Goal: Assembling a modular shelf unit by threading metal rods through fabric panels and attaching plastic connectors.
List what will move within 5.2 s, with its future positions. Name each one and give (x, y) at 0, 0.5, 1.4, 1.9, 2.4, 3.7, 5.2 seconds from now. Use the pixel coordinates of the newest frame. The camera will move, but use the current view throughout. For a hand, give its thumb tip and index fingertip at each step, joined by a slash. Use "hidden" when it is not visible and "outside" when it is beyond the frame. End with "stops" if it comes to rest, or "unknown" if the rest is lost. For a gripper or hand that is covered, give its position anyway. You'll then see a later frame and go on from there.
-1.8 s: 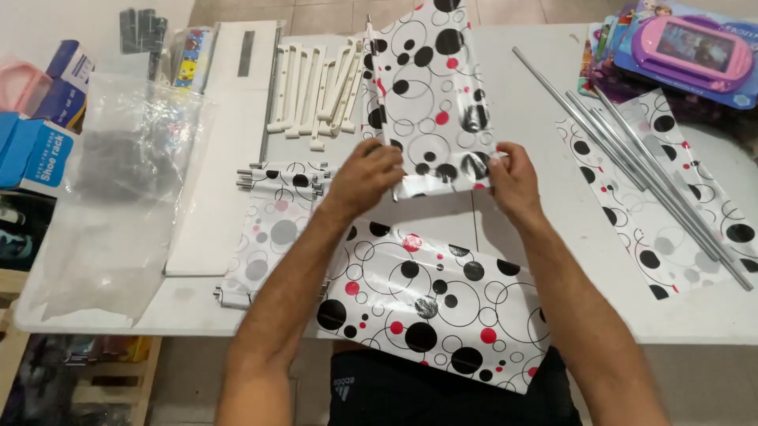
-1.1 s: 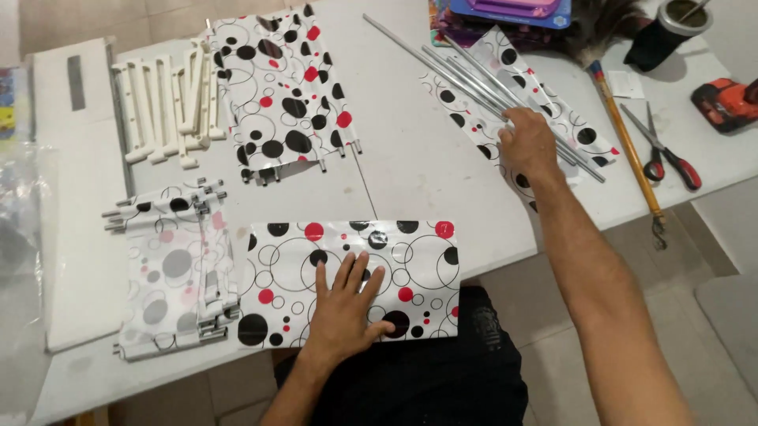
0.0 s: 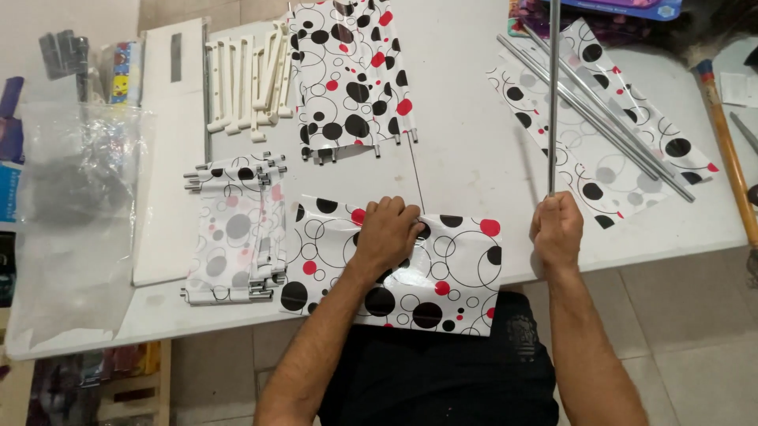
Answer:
circle-patterned fabric panel: (391, 265) (359, 227) (344, 230) (345, 231) (345, 229) (348, 229) (412, 236)
silver metal rod: (553, 95) (581, 97) (501, 236) (542, 285) (548, 285) (557, 275) (480, 241)
left hand: (423, 226)/(413, 220) (433, 208)/(419, 217) (391, 204)/(400, 209) (389, 208)/(397, 210) (389, 207)/(398, 210) (446, 223)/(447, 228) (505, 249)/(491, 238)
right hand: (552, 194)/(538, 213) (550, 208)/(551, 199) (594, 284)/(587, 274) (640, 316)/(648, 316) (646, 316)/(656, 314) (657, 324)/(667, 330) (604, 311)/(598, 291)

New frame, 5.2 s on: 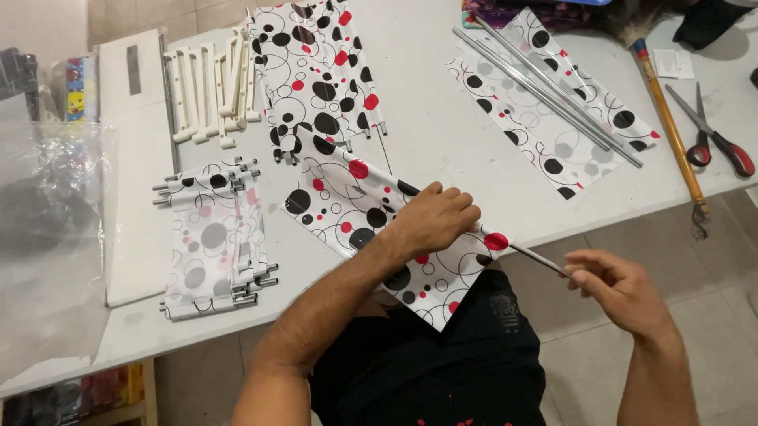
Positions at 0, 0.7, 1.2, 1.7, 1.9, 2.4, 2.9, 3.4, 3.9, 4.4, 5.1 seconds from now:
circle-patterned fabric panel: (391, 225) (376, 207) (372, 197) (372, 193) (369, 192) (367, 197) stops
silver metal rod: (456, 222) (376, 157) stops
silver metal rod: hidden hidden (543, 85) (540, 79) (612, 104) (546, 281) (535, 285) (535, 285) (533, 286) (542, 282) (526, 317)
left hand: (480, 227)/(466, 219) (479, 209)/(475, 202) (439, 256)/(448, 234) (428, 261)/(431, 253) (420, 253)/(427, 241) (424, 268)/(428, 248) stops
right hand: (576, 275)/(568, 258) (524, 190)/(533, 180) (567, 144)/(582, 132) (575, 136)/(584, 146) (593, 190)/(595, 177) (634, 304)/(640, 311) (624, 309)/(631, 312) (624, 309)/(630, 314) (623, 310)/(628, 315) (632, 315)/(635, 321) (600, 360)/(598, 367)

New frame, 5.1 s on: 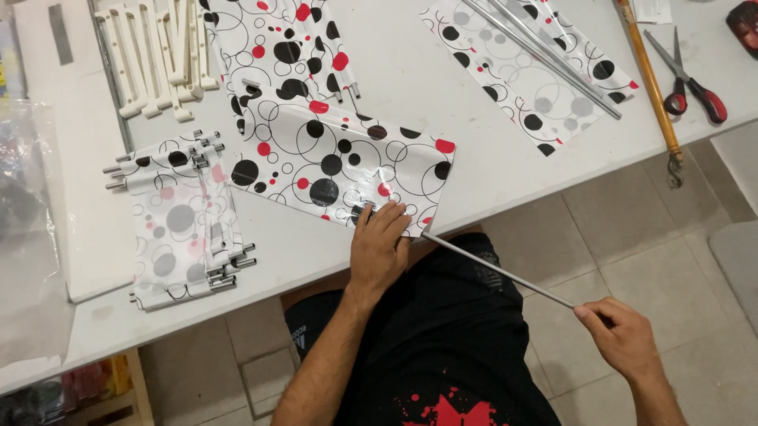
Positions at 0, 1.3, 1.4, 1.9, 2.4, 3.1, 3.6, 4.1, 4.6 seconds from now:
circle-patterned fabric panel: (341, 167) (317, 158) (313, 158) (311, 157) (312, 160) (314, 180) (266, 170) (320, 205) (308, 219)
silver metal rod: (348, 115) (343, 116) (343, 116) (342, 116) (343, 116) (360, 132) (347, 128) (384, 154) (377, 156)
silver metal rod: (507, 275) (508, 261) (507, 259) (509, 261) (520, 262) (529, 286) (456, 250) (341, 233) (328, 224)
left hand: (404, 236)/(411, 218) (398, 224)/(404, 211) (397, 224)/(405, 211) (399, 224)/(404, 211) (403, 224)/(406, 213) (441, 256)/(437, 252) (441, 240)/(430, 244) (460, 276)/(457, 275) (443, 304)/(442, 304)
right hand: (577, 310)/(576, 316) (492, 260)/(483, 245) (489, 258)/(480, 243) (489, 259)/(480, 245) (498, 258)/(484, 249) (484, 271)/(483, 264) (546, 285)/(542, 282) (477, 252)/(454, 231) (449, 199)/(450, 188)

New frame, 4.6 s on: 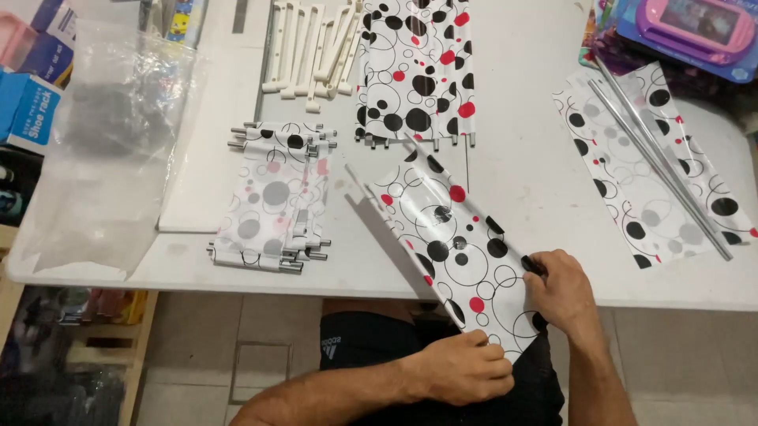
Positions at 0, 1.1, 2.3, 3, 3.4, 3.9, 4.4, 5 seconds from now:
circle-patterned fabric panel: (456, 254) (433, 116) stops
circle-patterned fabric panel: (654, 163) (654, 163) (629, 173) (475, 150) (510, 198) (412, 240) (414, 228) (407, 221)
silver metal rod: (660, 169) (660, 169) (687, 111) (580, 124) (609, 105) (576, 182) (570, 265) (581, 330)
silver metal rod: (654, 144) (654, 144) (682, 95) (623, 49) (635, 87) (622, 143) (589, 232) (539, 283)
left hand: (503, 378)/(500, 376) (423, 267)/(432, 259) (425, 269)/(431, 260) (456, 204)/(413, 130) (441, 205)/(432, 216) (399, 285)/(421, 270) (476, 264)/(475, 264) (465, 275)/(461, 272)
right hand: (529, 274)/(531, 263) (618, 181)/(632, 167) (687, 186)/(686, 189) (550, 213)/(560, 213) (598, 173)/(593, 171) (602, 249)/(599, 242) (601, 308)/(598, 300) (592, 346)/(594, 336)

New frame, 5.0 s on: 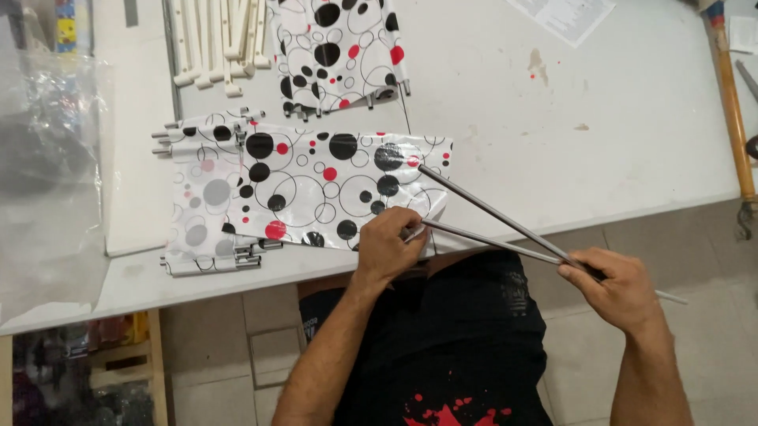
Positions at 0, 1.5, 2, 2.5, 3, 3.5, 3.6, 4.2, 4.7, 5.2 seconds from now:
circle-patterned fabric panel: (341, 189) (343, 185) (347, 186) (351, 184) (388, 206) (365, 186) (373, 190) (382, 185) (374, 198) (373, 196)
silver metal rod: (547, 259) (574, 283) (572, 290) (546, 287) (524, 288) (462, 252) (435, 244) (359, 233) (345, 240) (350, 243)
silver metal rod: (503, 220) (512, 251) (500, 244) (476, 227) (438, 225) (539, 196) (520, 192) (600, 131) (545, 167) (606, 232)
left hand: (423, 229)/(418, 227) (436, 257)/(430, 249) (438, 258)/(446, 263) (451, 276)/(467, 250) (478, 276)/(469, 274) (467, 255)/(460, 252) (481, 259)/(472, 258) (468, 266)/(465, 262) (460, 167)/(466, 156) (449, 165)/(457, 169)
right hand: (561, 272)/(562, 261) (583, 292)/(587, 290) (569, 291)/(573, 302) (532, 283)/(535, 292) (505, 284)/(508, 284) (580, 276)/(579, 278) (557, 271)/(556, 272) (523, 232)/(510, 225) (579, 245)/(572, 232) (633, 243)/(636, 241)

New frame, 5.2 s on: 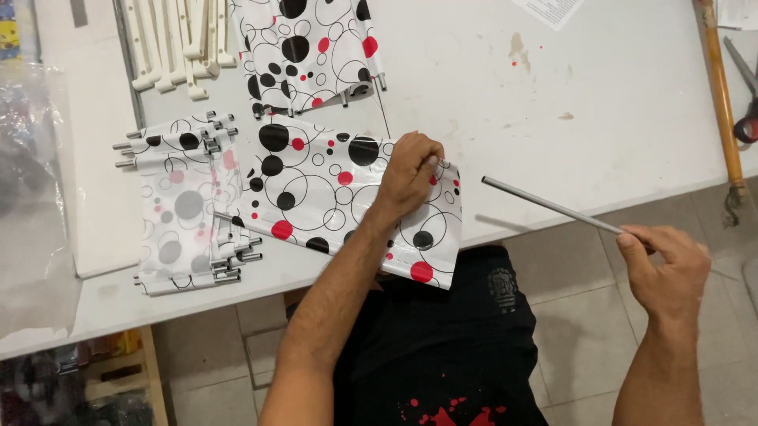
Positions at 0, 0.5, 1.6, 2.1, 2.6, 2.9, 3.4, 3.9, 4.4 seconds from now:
silver metal rod: (592, 221) (593, 188) (601, 160) (601, 159) (600, 157) (600, 155) (617, 185) (621, 202) (625, 204)
left hand: (429, 161)/(437, 165) (430, 154)/(434, 168) (430, 156)/(431, 170) (431, 157)/(432, 170) (431, 157)/(432, 170) (431, 155)/(434, 167) (464, 170)/(457, 170) (479, 173)/(470, 180) (477, 169)/(470, 174)
right hand: (620, 232)/(623, 230) (600, 186)/(608, 187) (608, 155)/(619, 156) (606, 154)/(617, 156) (609, 150)/(621, 151) (610, 148)/(625, 151) (648, 183)/(675, 211) (628, 200)/(640, 203) (644, 205)/(653, 207)

